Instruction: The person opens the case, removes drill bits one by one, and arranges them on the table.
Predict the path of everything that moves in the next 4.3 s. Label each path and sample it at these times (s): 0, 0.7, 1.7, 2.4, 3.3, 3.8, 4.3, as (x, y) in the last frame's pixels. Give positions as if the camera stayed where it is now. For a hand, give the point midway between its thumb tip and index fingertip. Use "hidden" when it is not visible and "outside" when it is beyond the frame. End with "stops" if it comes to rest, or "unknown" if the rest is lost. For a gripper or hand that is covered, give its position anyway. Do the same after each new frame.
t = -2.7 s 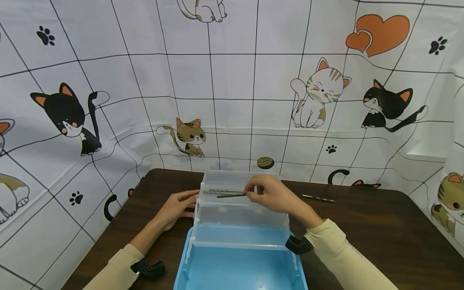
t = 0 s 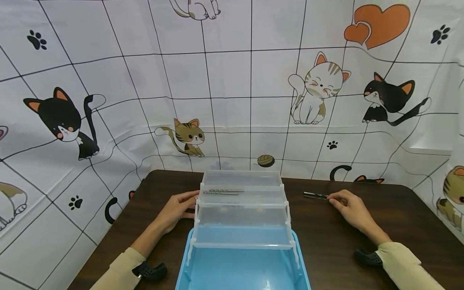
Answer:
right hand: (325, 198) (326, 198) (326, 198) (309, 187) (258, 182) (232, 193) (226, 197)

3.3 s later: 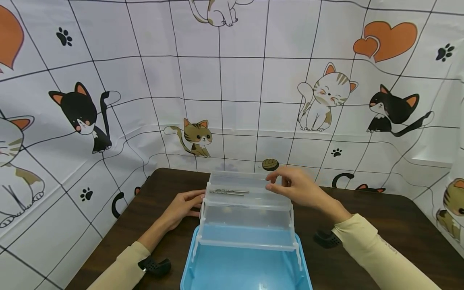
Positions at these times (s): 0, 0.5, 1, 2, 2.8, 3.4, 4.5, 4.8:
thin silver drill bit: (227, 193) (227, 193) (227, 193) (228, 195) (244, 189) (284, 182) (322, 201) (322, 203)
right hand: (264, 184) (238, 193) (232, 197) (235, 198) (255, 190) (297, 185) (330, 203) (330, 205)

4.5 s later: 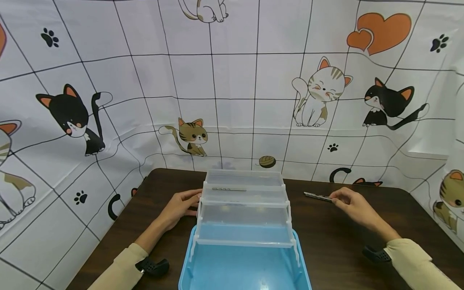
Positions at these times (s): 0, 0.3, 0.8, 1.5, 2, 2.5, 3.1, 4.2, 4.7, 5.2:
right hand: (327, 198) (327, 200) (326, 199) (325, 199) (326, 199) (326, 199) (314, 191) (251, 196) (239, 196) (238, 195)

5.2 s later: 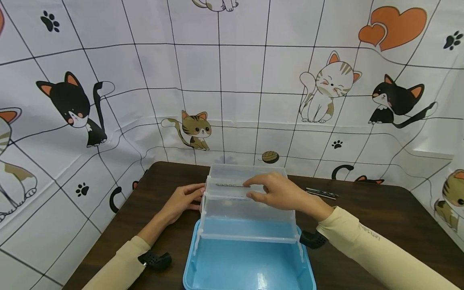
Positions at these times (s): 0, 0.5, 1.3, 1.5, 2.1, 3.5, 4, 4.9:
silver twist drill bit: (233, 185) (233, 187) (233, 188) (233, 188) (241, 187) (317, 183) (320, 192) (320, 195)
right hand: (242, 190) (241, 191) (240, 192) (241, 191) (250, 187) (325, 186) (326, 194) (326, 197)

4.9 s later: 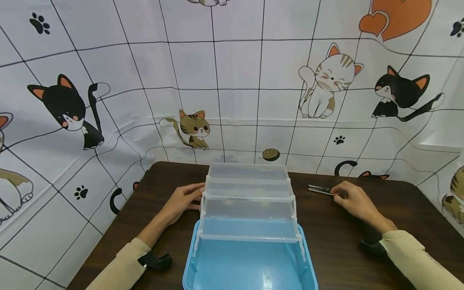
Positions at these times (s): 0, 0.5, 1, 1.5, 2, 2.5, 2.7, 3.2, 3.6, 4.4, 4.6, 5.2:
right hand: (328, 194) (329, 195) (330, 195) (325, 186) (300, 174) (263, 178) (249, 189) (242, 193) (238, 194) stops

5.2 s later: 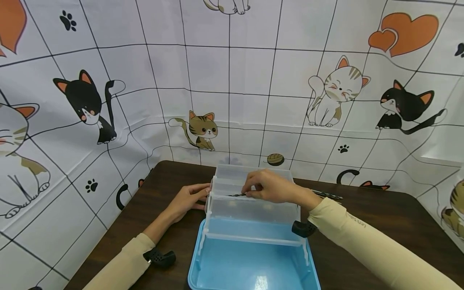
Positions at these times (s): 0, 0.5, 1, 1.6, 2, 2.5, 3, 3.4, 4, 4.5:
small dark drill bit: (239, 195) (242, 192) (260, 186) (301, 182) (319, 189) (326, 195) (328, 200) stops
right hand: (241, 196) (249, 192) (270, 185) (311, 184) (327, 192) (336, 201) (334, 204) stops

